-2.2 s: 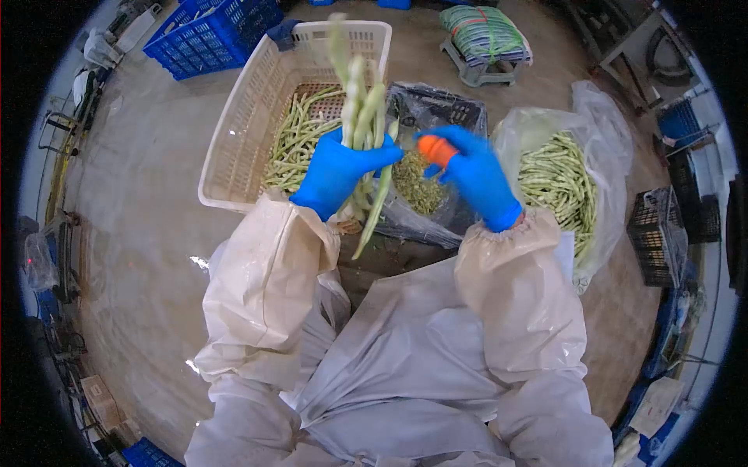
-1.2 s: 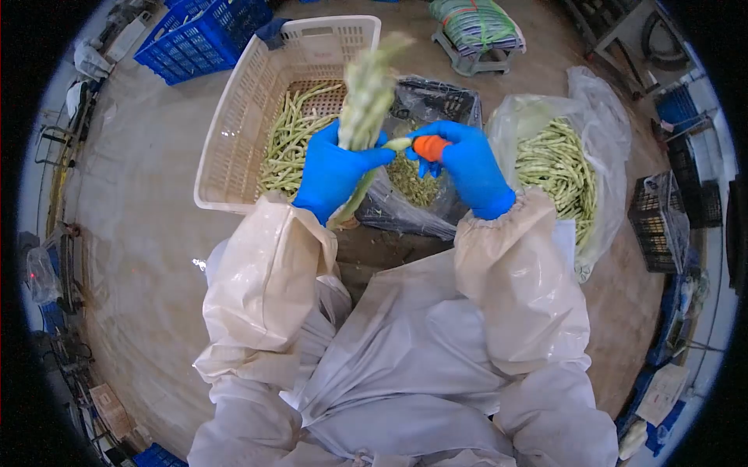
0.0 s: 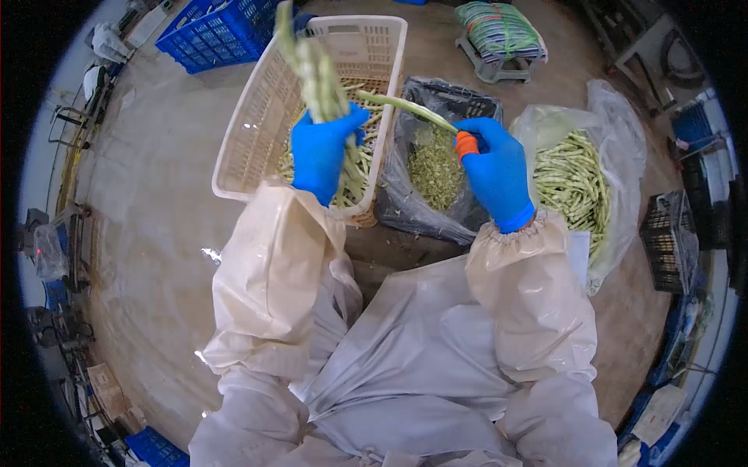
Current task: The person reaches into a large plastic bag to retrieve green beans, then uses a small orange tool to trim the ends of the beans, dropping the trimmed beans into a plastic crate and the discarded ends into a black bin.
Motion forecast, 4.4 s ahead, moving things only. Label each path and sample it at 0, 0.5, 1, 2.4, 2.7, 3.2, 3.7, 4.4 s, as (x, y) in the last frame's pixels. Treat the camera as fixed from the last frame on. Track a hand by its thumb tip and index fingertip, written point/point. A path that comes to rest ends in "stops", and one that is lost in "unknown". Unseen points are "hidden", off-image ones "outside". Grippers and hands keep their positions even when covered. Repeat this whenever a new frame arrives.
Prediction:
bunch of green beans: (328, 107) (409, 132) (246, 124) (381, 127) (394, 132) (399, 145) (408, 133) (416, 141)
small orange trimming tool: (466, 145) (454, 158) (491, 135) (448, 154) (450, 153) (452, 150) (471, 141) (478, 137)
left hand: (363, 112)/(355, 109) (427, 152)/(417, 131) (249, 93)/(257, 90) (424, 152)/(429, 130) (433, 164)/(438, 146) (431, 168)/(428, 159) (416, 166)/(408, 139) (438, 179)/(433, 164)
right hand: (462, 141)/(458, 131) (442, 156)/(434, 149) (491, 126)/(493, 107) (438, 148)/(416, 139) (435, 153)/(412, 143) (446, 143)/(437, 133) (465, 136)/(462, 113) (473, 130)/(458, 128)

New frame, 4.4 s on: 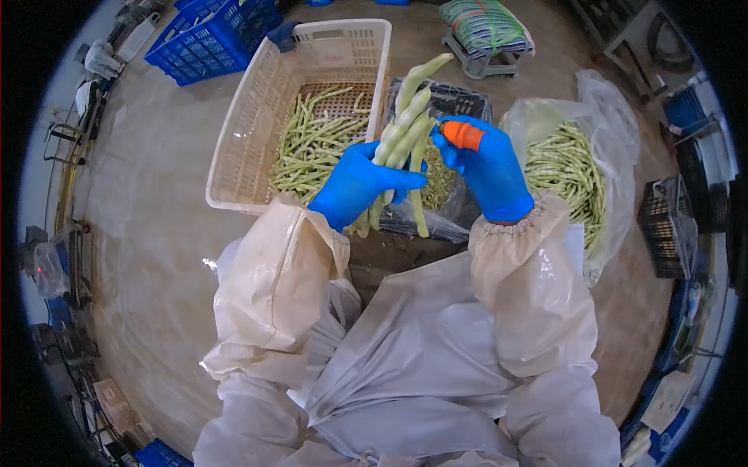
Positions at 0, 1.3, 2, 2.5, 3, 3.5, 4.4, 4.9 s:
bunch of green beans: (399, 142) (383, 158) (364, 144) (332, 132) (309, 130) (289, 125) (262, 126) (319, 133)
small orange trimming tool: (460, 134) (450, 143) (446, 156) (444, 155) (405, 184) (455, 137) (465, 130) (440, 142)
left hand: (422, 179)/(417, 165) (414, 180)/(422, 169) (394, 167)/(389, 159) (353, 117)/(361, 113) (307, 100)/(316, 89) (316, 112)/(310, 104) (262, 94)/(271, 91) (336, 107)/(342, 121)
right hand: (455, 128)/(440, 127) (444, 136)/(432, 108) (443, 153)/(440, 143) (441, 155)/(432, 152) (399, 185)/(387, 176) (449, 132)/(449, 126) (459, 126)/(451, 115) (429, 140)/(430, 123)

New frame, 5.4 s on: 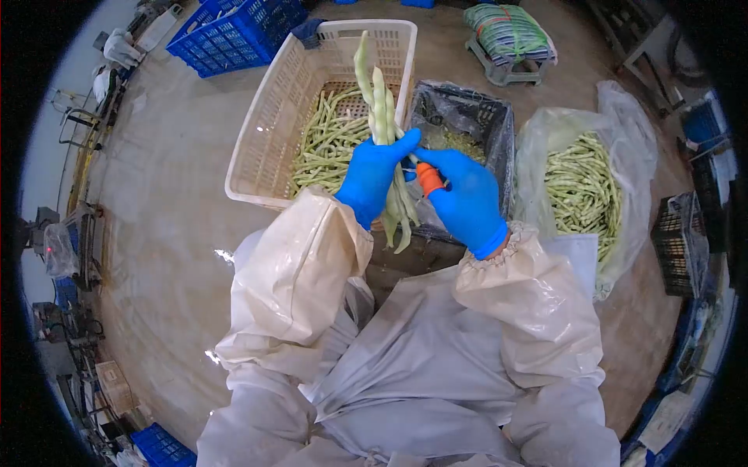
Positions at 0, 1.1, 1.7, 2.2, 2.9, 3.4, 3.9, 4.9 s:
bunch of green beans: (386, 140) (397, 128) (415, 135) (369, 138) (336, 130) (414, 136) (413, 136) (398, 161)
small orange trimming tool: (428, 179) (485, 139) (462, 163) (464, 156) (456, 163) (456, 168) (460, 158) (479, 137)
left hand: (413, 134)/(411, 146) (428, 152)/(419, 143) (432, 159)/(423, 140) (398, 119)/(402, 117) (359, 103)/(366, 91) (421, 158)/(415, 139) (432, 154)/(426, 140) (423, 172)/(445, 154)
right hand: (424, 173)/(422, 155) (478, 132)/(473, 110) (457, 155)/(456, 146) (461, 151)/(450, 145) (453, 160)/(445, 160) (454, 162)/(450, 151) (451, 154)/(446, 148) (473, 133)/(467, 116)

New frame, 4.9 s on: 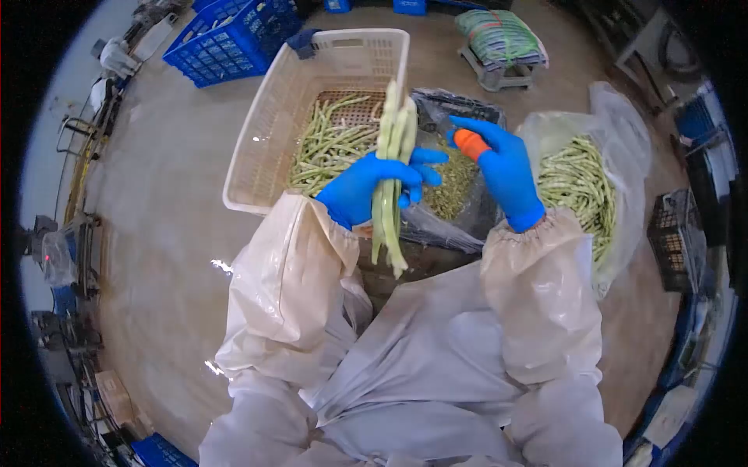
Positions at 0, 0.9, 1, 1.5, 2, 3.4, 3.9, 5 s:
bunch of green beans: (392, 169) (398, 155) (412, 154) (392, 171) (354, 147) (426, 158) (294, 132) (403, 153)
small orange trimming tool: (470, 144) (478, 154) (478, 155) (464, 155) (456, 178) (447, 180) (493, 144) (471, 152)
left hand: (416, 179)/(438, 161) (424, 172)/(426, 165) (424, 177)/(415, 173) (417, 162)/(424, 156) (356, 121)/(370, 114) (424, 171)/(420, 152) (282, 100)/(291, 85) (431, 173)/(427, 166)
right hand: (464, 139)/(458, 123) (475, 147)/(472, 138) (471, 147)/(469, 139) (457, 149)/(446, 144) (452, 177)/(446, 170) (443, 171)/(445, 164) (487, 138)/(482, 132) (465, 147)/(458, 125)

